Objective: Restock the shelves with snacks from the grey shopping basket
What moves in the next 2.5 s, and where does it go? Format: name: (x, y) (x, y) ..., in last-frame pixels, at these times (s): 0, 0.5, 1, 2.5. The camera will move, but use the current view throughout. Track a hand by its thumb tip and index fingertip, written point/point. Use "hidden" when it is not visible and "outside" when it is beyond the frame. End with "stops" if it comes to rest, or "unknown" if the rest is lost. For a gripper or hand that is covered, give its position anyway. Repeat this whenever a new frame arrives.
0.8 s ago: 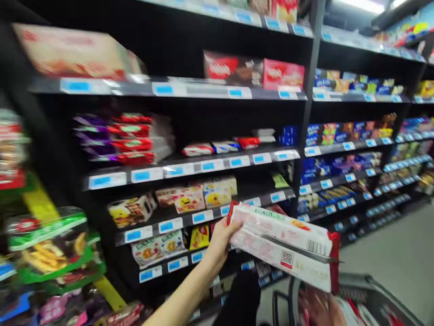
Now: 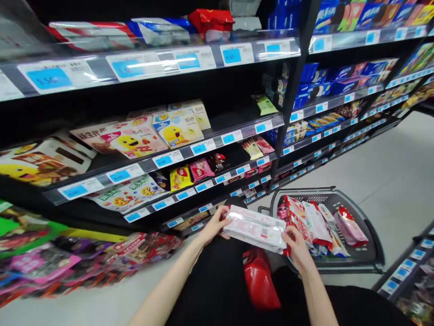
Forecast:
red and white biscuit pack: (254, 229) (218, 249) (218, 254) (223, 250)
left hand: (232, 220)/(229, 214) (197, 239)/(191, 245) (191, 251)/(190, 258) (196, 245)/(198, 240)
right hand: (282, 234)/(285, 234) (253, 241)/(254, 244) (256, 255)/(249, 257) (256, 244)/(254, 241)

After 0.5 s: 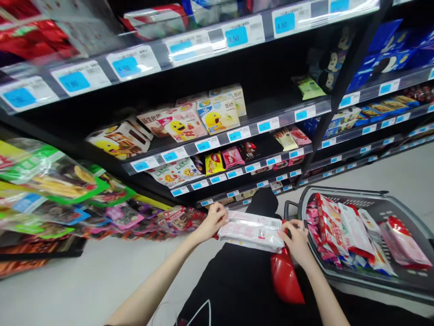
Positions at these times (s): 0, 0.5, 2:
left hand: (228, 218)/(224, 222) (224, 227)/(222, 233) (227, 222)/(229, 219)
right hand: (281, 231)/(282, 233) (284, 245)/(277, 245) (285, 234)/(282, 231)

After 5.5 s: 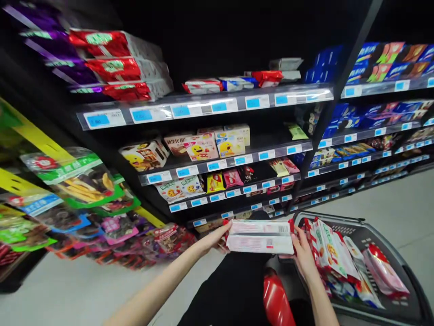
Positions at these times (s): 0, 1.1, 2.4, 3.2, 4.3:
red and white biscuit pack: (260, 237) (254, 250) (249, 245) (250, 246) (247, 246)
left hand: (233, 220)/(235, 233) (234, 242)/(237, 244) (271, 253)/(272, 253) (267, 253)/(272, 250) (227, 249)/(226, 247)
right hand: (291, 232)/(291, 223) (277, 250)/(280, 253) (278, 257)/(276, 259) (284, 258)/(281, 260) (252, 251)/(244, 244)

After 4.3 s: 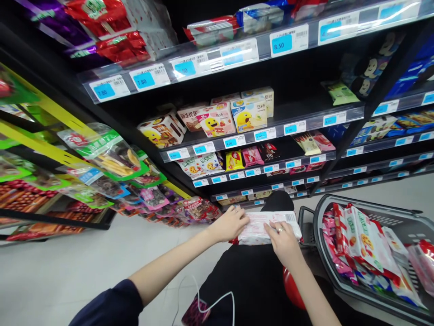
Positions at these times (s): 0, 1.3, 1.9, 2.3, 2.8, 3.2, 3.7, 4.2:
red and white biscuit pack: (266, 227) (269, 227) (281, 224) (272, 233) (272, 229) (272, 226) (277, 221) (275, 224)
left hand: (246, 228)/(245, 225) (248, 226)/(248, 232) (237, 214)/(241, 215) (239, 215)/(237, 216) (244, 209)/(247, 209) (241, 207)/(245, 207) (236, 219)/(241, 216) (245, 216)/(240, 200)

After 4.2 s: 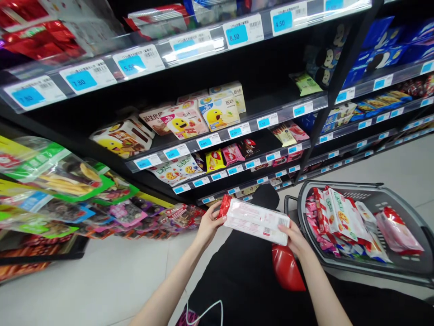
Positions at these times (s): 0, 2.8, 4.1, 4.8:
red and white biscuit pack: (255, 220) (312, 213) stops
red and white biscuit pack: hidden (224, 180) (255, 229) (255, 230)
left hand: (227, 217)/(222, 201) (133, 116)/(139, 138) (241, 220)/(241, 221) (234, 220)/(237, 221)
right hand: (280, 223)/(279, 215) (289, 219)/(294, 196) (279, 220)/(278, 224) (281, 219)/(281, 224)

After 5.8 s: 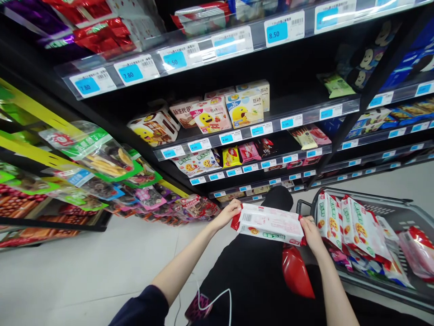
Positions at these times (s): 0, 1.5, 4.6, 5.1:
right hand: (301, 219)/(297, 223) (295, 229)/(295, 229) unknown

